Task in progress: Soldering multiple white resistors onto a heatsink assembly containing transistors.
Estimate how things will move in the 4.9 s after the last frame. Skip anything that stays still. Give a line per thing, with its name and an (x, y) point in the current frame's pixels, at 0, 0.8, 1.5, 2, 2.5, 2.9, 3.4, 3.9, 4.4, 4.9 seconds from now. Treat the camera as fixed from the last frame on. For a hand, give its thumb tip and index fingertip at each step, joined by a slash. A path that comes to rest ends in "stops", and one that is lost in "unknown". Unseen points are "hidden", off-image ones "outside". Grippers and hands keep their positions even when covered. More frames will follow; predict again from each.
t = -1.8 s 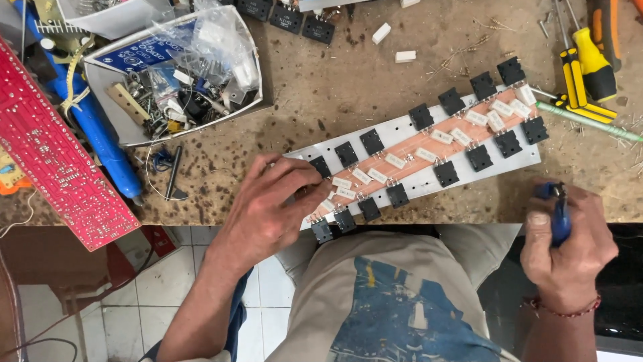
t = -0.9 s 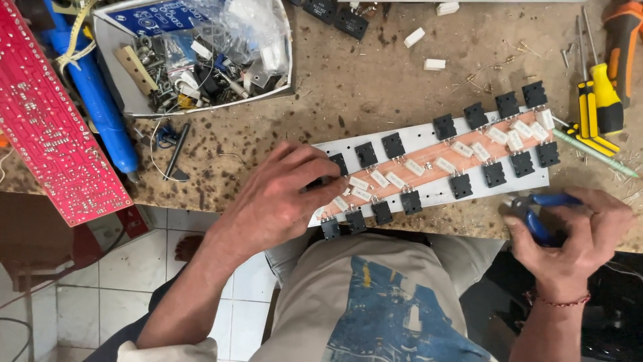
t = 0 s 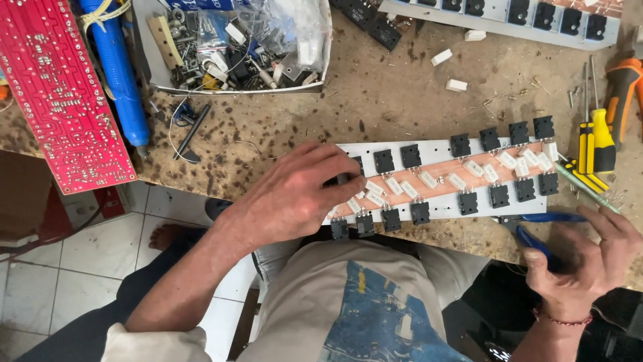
left hand: (337, 181)/(358, 185) (313, 175)/(332, 165) (339, 178)/(358, 163) (345, 175)/(357, 164) (355, 180)/(371, 173) (360, 187)/(375, 175) (351, 186)/(363, 173) (331, 176)/(358, 147) (345, 181)/(347, 146) (336, 172)/(339, 139)
right hand: (526, 249)/(560, 231) (366, 199)/(365, 189) (361, 198)/(358, 183) (361, 193)/(362, 187) (388, 187)/(375, 183) (418, 195)/(400, 193) (379, 193)/(372, 188) (370, 192)/(365, 190) (364, 196)/(360, 192) (368, 192)/(361, 193)

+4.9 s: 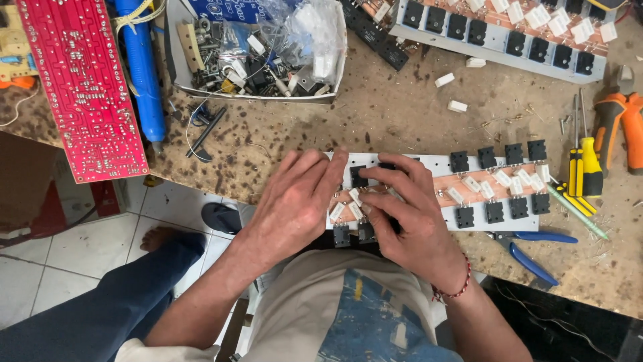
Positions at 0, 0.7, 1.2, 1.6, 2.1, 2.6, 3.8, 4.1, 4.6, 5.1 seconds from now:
left hand: (338, 179)/(343, 148) (328, 179)/(340, 158) (336, 180)/(337, 169) (329, 204)/(327, 187) (333, 195)/(324, 173) (331, 194)/(327, 165) (329, 197)/(329, 161) (324, 188)/(333, 176) (316, 189)/(333, 179) (331, 186)/(338, 176)
right hand: (367, 199)/(361, 200) (376, 196)/(348, 193) (375, 194)/(351, 196) (372, 197)/(350, 195) (380, 198)/(350, 190) (386, 196)/(346, 188) (376, 193)/(345, 188) (375, 195)/(341, 184) (372, 203)/(341, 182) (377, 194)/(347, 184)

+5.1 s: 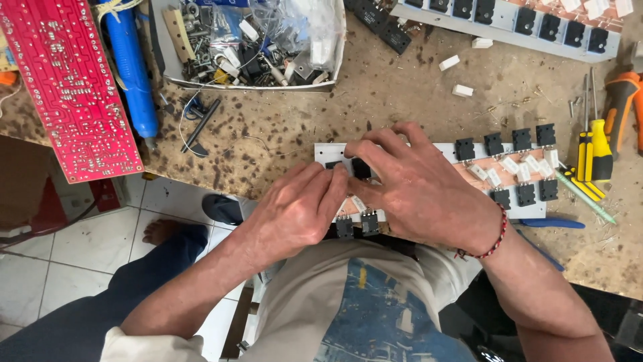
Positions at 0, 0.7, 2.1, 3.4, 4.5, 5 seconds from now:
orange-handled soldering iron: hidden hidden hidden hidden (587, 140) (596, 204)
left hand: (335, 177)/(342, 167) (325, 192)/(326, 180) (315, 221)/(324, 178) (311, 196)/(291, 163) unknown
right hand: (383, 184)/(351, 175) (385, 187)/(354, 177) (382, 187)/(354, 179) (393, 179)/(367, 170) (530, 168)/(528, 155) unknown

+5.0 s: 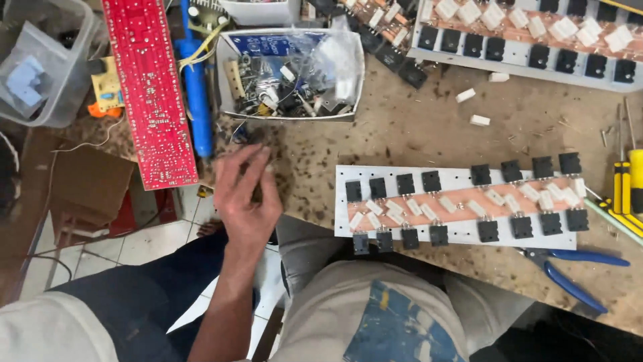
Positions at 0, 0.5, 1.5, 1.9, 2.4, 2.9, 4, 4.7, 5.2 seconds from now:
orange-handled soldering iron: (578, 217) (600, 272) (431, 269) (431, 269) (427, 266) (426, 266) (428, 267) (422, 264) (420, 262)
thin solder wire: hidden (205, 156) (223, 169) (224, 168) stops
left hand: (266, 164)/(271, 152) (276, 174)/(285, 171) (315, 206)/(291, 189) (314, 206)/(296, 188) (316, 204)/(299, 190) (316, 203)/(300, 189) (322, 202)/(308, 191) (323, 201)/(310, 189) (330, 202)/(313, 191)

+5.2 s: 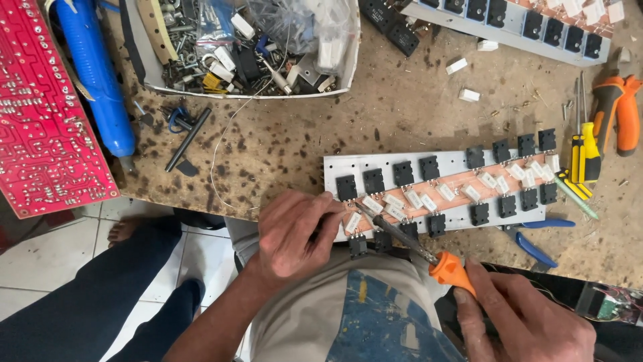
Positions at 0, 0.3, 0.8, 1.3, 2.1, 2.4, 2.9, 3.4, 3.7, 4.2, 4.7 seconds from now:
orange-handled soldering iron: (448, 268) (460, 272) (534, 262) (536, 248) (520, 250) (517, 251) (510, 250) (514, 262) (512, 260) (494, 288) (488, 288)
thin solder wire: (212, 171) (211, 171) (188, 136) (207, 144) stops
left hand: (346, 205)/(331, 195) (335, 205)/(322, 196) (308, 155)/(301, 142) (372, 228)/(404, 210) (359, 220)/(399, 217) (370, 221)/(401, 218) (392, 226)/(389, 219) (376, 198)/(407, 162) (387, 206)/(380, 115) (387, 203)/(368, 120) (382, 202)/(366, 126)
right hand: (457, 289)/(467, 263) (471, 296)/(482, 266) (542, 287)/(557, 266) (543, 275)/(556, 253) (523, 280)/(538, 256) (520, 281)/(536, 257) (511, 283)/(528, 256) (523, 283)/(534, 267) (521, 284)/(532, 266) (510, 313)/(512, 285) (504, 311)/(506, 286)

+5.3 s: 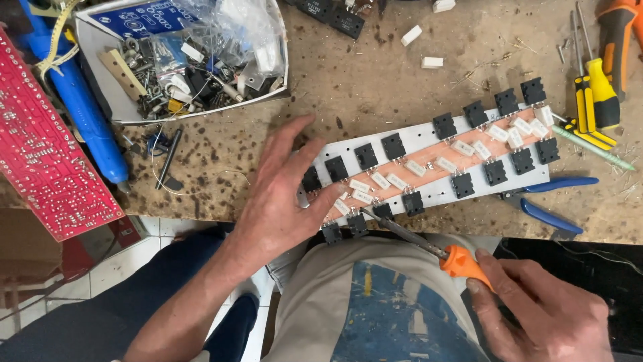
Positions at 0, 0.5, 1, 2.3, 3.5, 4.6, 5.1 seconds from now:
orange-handled soldering iron: (458, 261) (455, 261) (461, 261) (465, 263) (441, 262) (421, 282) (422, 280)
thin solder wire: (153, 163) (153, 163) (153, 163) hidden (217, 162) (214, 153) (219, 150)
left hand: (342, 188)/(324, 141) (341, 188)/(320, 139) (340, 189)/(317, 139) (311, 226)/(317, 216) (341, 206)/(335, 194) (342, 199)/(338, 193) (351, 191)/(347, 195)
right hand: (473, 283)/(477, 258) (468, 284)/(474, 256) (475, 285)/(481, 258) (480, 286)/(484, 262) (457, 297)/(462, 261) (436, 325)/(438, 278) (437, 322)/(438, 274)

